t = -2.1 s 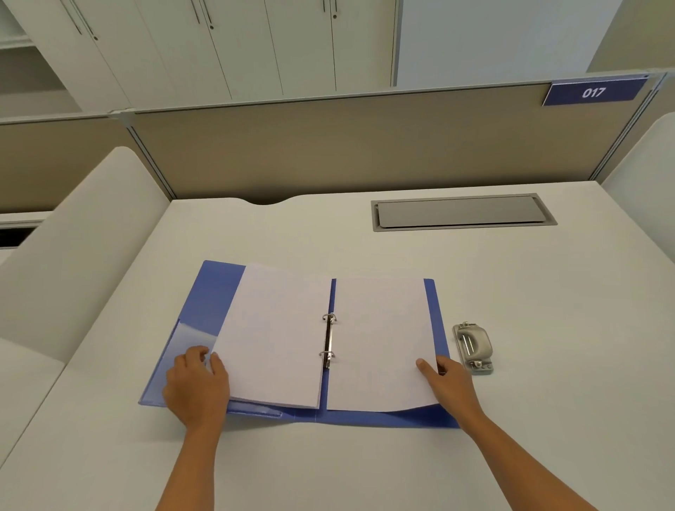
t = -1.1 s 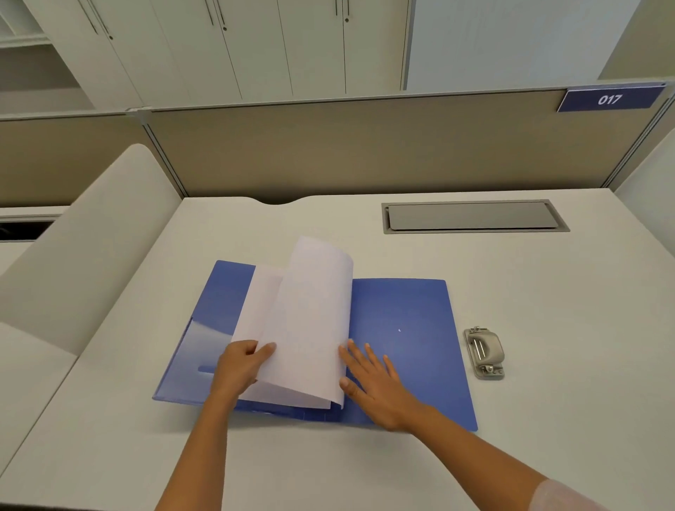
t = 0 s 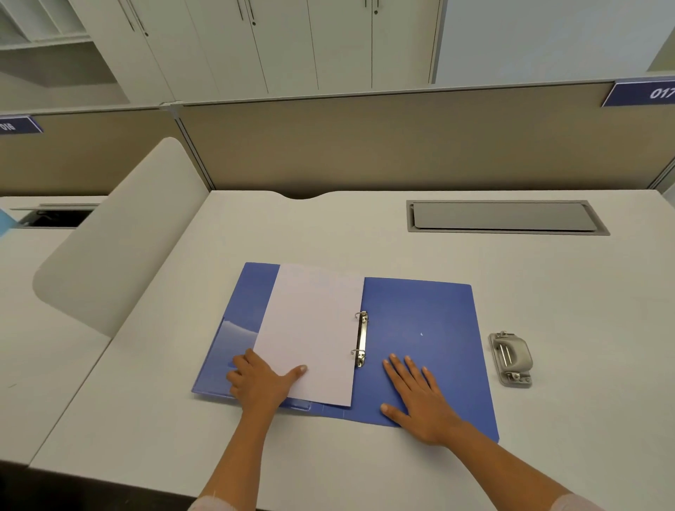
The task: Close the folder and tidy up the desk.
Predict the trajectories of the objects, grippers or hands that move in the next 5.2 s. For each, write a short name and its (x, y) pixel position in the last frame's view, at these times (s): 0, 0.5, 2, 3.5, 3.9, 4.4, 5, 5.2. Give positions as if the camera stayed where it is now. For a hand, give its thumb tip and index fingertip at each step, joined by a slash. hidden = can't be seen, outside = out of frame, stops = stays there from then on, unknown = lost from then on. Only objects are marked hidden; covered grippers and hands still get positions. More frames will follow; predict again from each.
white paper sheets: (311, 333) (312, 335) (405, 333) (422, 356) stops
left hand: (305, 365)/(249, 357) (299, 364)/(250, 355) (437, 362)/(440, 368) (375, 353)/(372, 336) (372, 344)/(367, 332) (366, 341)/(362, 347) (359, 341)/(352, 346) (361, 340)/(356, 340)
right hand: (384, 404)/(387, 359) (383, 405)/(388, 359) (440, 336)/(439, 355) (464, 363)/(470, 349) (440, 371)/(453, 341) (440, 378)/(459, 347) stops

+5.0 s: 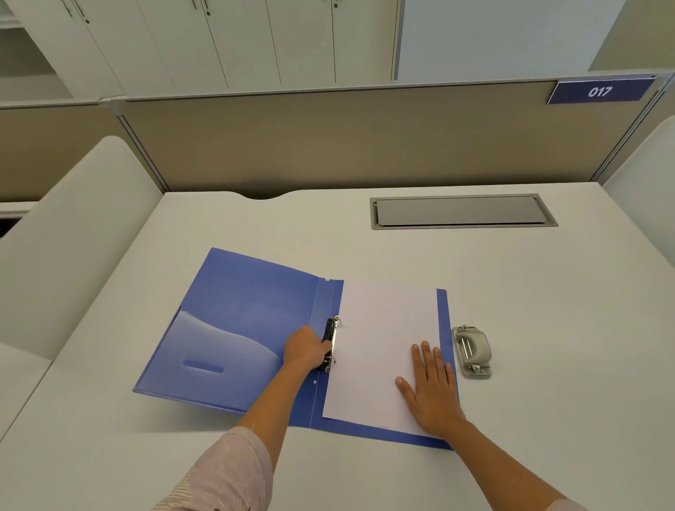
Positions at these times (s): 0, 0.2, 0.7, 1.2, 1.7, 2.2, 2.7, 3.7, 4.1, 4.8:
blue ring binder: (314, 348) (313, 347) (314, 348) (314, 349) (313, 351) (316, 351) (322, 353) (391, 358) (382, 354) (311, 330)
left hand: (324, 344)/(317, 350) (326, 343)/(321, 344) (341, 340)/(336, 336) (340, 339)/(336, 337) (266, 323)/(258, 299) (210, 305)/(181, 297) (254, 275)/(261, 254) (378, 398)/(367, 369) (378, 397)/(365, 365) (330, 381)/(304, 351)
right hand: (404, 376)/(422, 344) (404, 376)/(421, 343) (403, 376)/(422, 344) (404, 377)/(423, 344) (403, 376)/(422, 345) (404, 377)/(422, 344) (406, 375)/(423, 341) (418, 381)/(432, 346) (405, 398)/(421, 355) (331, 368)/(342, 329)

